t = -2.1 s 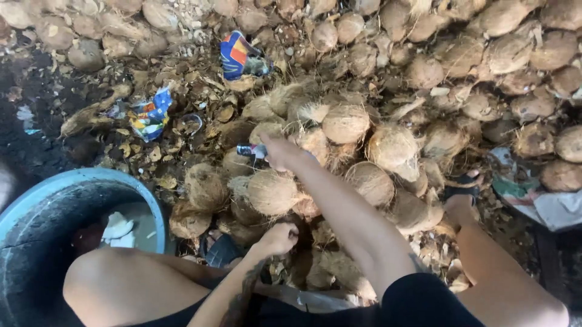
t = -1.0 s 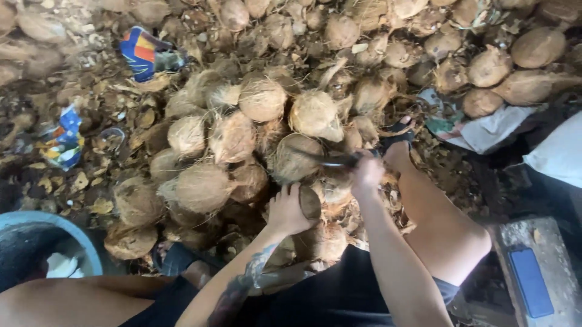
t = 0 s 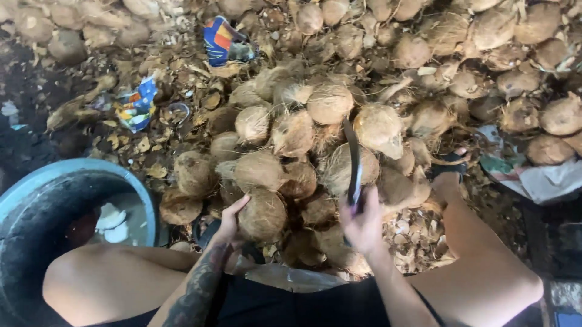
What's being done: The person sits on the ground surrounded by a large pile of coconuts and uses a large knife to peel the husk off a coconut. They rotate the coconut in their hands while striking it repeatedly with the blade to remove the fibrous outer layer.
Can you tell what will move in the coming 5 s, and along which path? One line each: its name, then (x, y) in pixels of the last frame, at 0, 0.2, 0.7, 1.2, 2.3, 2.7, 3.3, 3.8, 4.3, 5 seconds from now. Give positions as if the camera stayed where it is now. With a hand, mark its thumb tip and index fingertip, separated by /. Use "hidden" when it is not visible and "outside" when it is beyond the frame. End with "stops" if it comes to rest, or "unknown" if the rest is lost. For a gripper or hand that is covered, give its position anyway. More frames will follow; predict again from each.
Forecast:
large curved knife: (355, 173) (339, 219) (307, 208) (274, 168) (298, 216) (317, 252) (302, 237) (290, 232) (299, 227) (296, 234)
brown coconut: (262, 214) (256, 207) (237, 205) (202, 190) (258, 196) stops
left hand: (248, 192)/(264, 195) (228, 190)/(258, 187) (204, 185)/(237, 185) (170, 186)/(190, 172) (237, 179)/(259, 181) (237, 180)/(256, 177) (236, 183)/(252, 181) (238, 181)/(254, 180) (234, 183)/(257, 178) (241, 182)/(257, 180)
right hand: (345, 198)/(348, 198) (320, 237)/(324, 241) (298, 233)/(298, 238) (272, 190)/(275, 175) (291, 251)/(295, 250) (299, 261)/(300, 262) (303, 260)/(302, 260) (299, 261)/(300, 266) (302, 260)/(299, 258) (305, 267)/(295, 265)

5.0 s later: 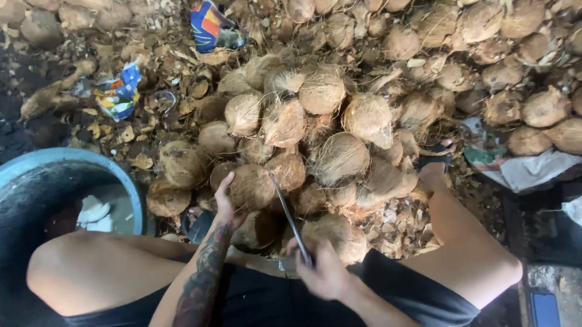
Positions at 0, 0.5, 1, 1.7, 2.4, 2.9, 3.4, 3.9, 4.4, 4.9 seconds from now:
large curved knife: (291, 223) (305, 221) (288, 220) (294, 235) (296, 215) (289, 214) (283, 215) (317, 246) (297, 219) (308, 213)
left hand: (234, 171)/(250, 170) (226, 169)/(253, 168) (239, 173)/(255, 173) (253, 182)/(263, 163) (237, 173)/(251, 169) (249, 176)/(258, 170) (230, 171)/(249, 167) (235, 170)/(253, 168) (239, 173)/(258, 174) (223, 172)/(252, 167)
right hand: (300, 255)/(290, 253) (306, 254)/(302, 253) (295, 258)/(296, 260) (294, 286)/(293, 278) (306, 258)/(302, 257) (296, 257)/(299, 257) (298, 239)/(303, 263) (296, 262)/(304, 262) (299, 258)/(305, 260) (304, 258)/(310, 252)

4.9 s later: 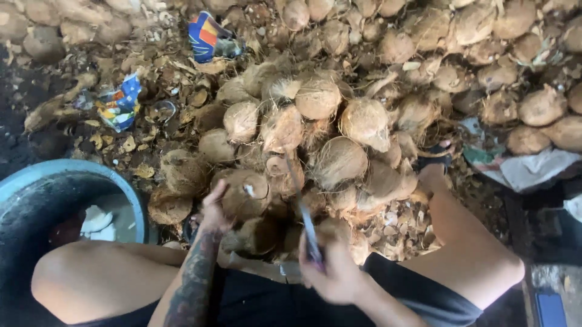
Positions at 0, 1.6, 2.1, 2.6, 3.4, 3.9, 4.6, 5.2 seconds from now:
large curved knife: (305, 216) (293, 220) (302, 236) (285, 226) (330, 216) (289, 228) (285, 223) (291, 222)
left hand: (220, 179)/(249, 173) (231, 180)/(257, 181) (224, 183)/(253, 179) (233, 179)/(252, 180) (241, 206)/(231, 178) (240, 186)/(256, 186) (225, 176)/(251, 180) (231, 176)/(248, 183)
right hand: (301, 261)/(307, 255) (306, 261)/(308, 264) (303, 257)/(307, 263) (299, 255)/(299, 257) (322, 247)/(323, 248) (302, 263)/(302, 262) (299, 257)/(293, 248) (303, 257)/(303, 258)

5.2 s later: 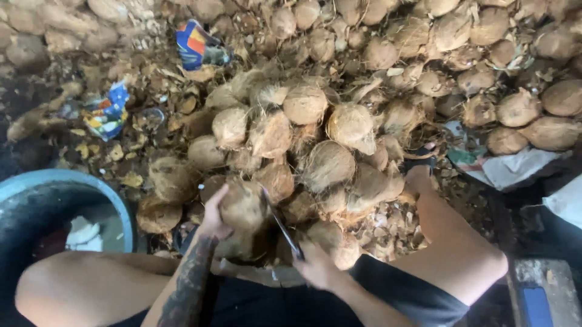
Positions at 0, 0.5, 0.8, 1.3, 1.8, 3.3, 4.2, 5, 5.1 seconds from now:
large curved knife: (283, 227) (301, 202) (365, 296) (276, 228) (269, 230) (274, 221) (312, 197) (319, 149) (313, 147)
brown coconut: (244, 205) (247, 202) (240, 210) (241, 202) (234, 200) (252, 197) (232, 195) (224, 188) (226, 183)
left hand: (222, 183)/(239, 189) (218, 185)/(249, 184) (227, 189)/(240, 193) (223, 183)/(243, 181) (227, 188)/(240, 181) (232, 180)/(243, 180) (208, 181)/(233, 173) (192, 175)/(220, 163) (178, 169)/(217, 153)
right hand: (295, 262)/(295, 263) (276, 250)/(284, 243) (304, 283)/(307, 269) (273, 269)/(277, 264) (287, 265)/(285, 264) (272, 264)/(275, 260) (293, 213)/(296, 216) (307, 179)/(321, 168) (301, 178)/(318, 171)

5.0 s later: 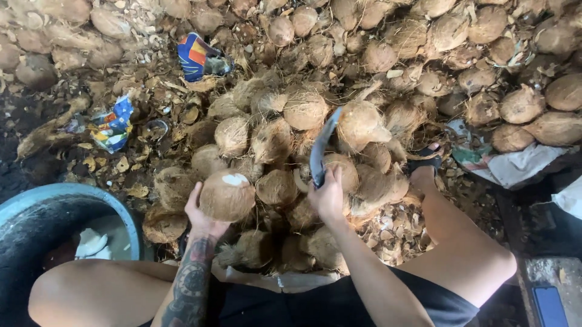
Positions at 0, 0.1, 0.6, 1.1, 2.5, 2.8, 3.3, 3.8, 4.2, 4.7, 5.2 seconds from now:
large curved knife: (319, 154) (313, 153) (300, 194) (285, 232) (341, 253) (282, 230) (320, 205) (279, 232) (358, 270) (320, 214) (320, 214)
brown coconut: (226, 196) (227, 192) (239, 197) (250, 212) (246, 205) (248, 212) (232, 191) (248, 208) (249, 207) (244, 206) (240, 204)
left hand: (194, 185)/(222, 172) (180, 180)/(218, 163) (216, 184)/(240, 181) (240, 193)/(252, 194) (230, 189)/(252, 189) (237, 194)/(248, 192) (199, 188)/(236, 181) (240, 196)/(247, 192) (237, 193)/(248, 192) (231, 194)/(246, 194) (223, 191)/(240, 188)
right hand: (308, 185)/(322, 173) (302, 184)/(319, 177) (294, 227)/(295, 233) (295, 259)/(295, 259) (302, 275)/(309, 282) (294, 260)/(293, 259) (295, 258)/(301, 246) (289, 264)/(291, 263) (303, 263)/(301, 258) (303, 265)/(302, 269) (306, 251)/(308, 260)

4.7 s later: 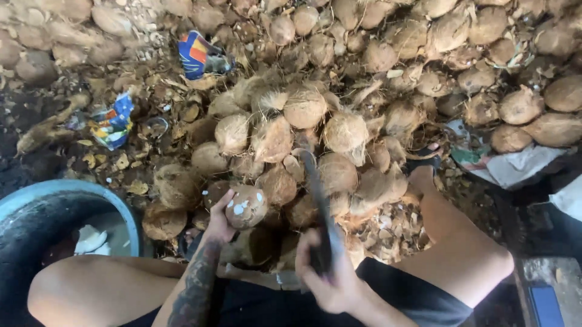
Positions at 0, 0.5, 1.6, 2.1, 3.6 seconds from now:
large curved knife: (321, 213) (321, 214) (273, 229) (371, 264) (291, 237)
right hand: (304, 265)/(303, 268) (307, 251)/(308, 260) (296, 261)/(291, 248) (292, 245)/(300, 243) (297, 259)/(301, 262)

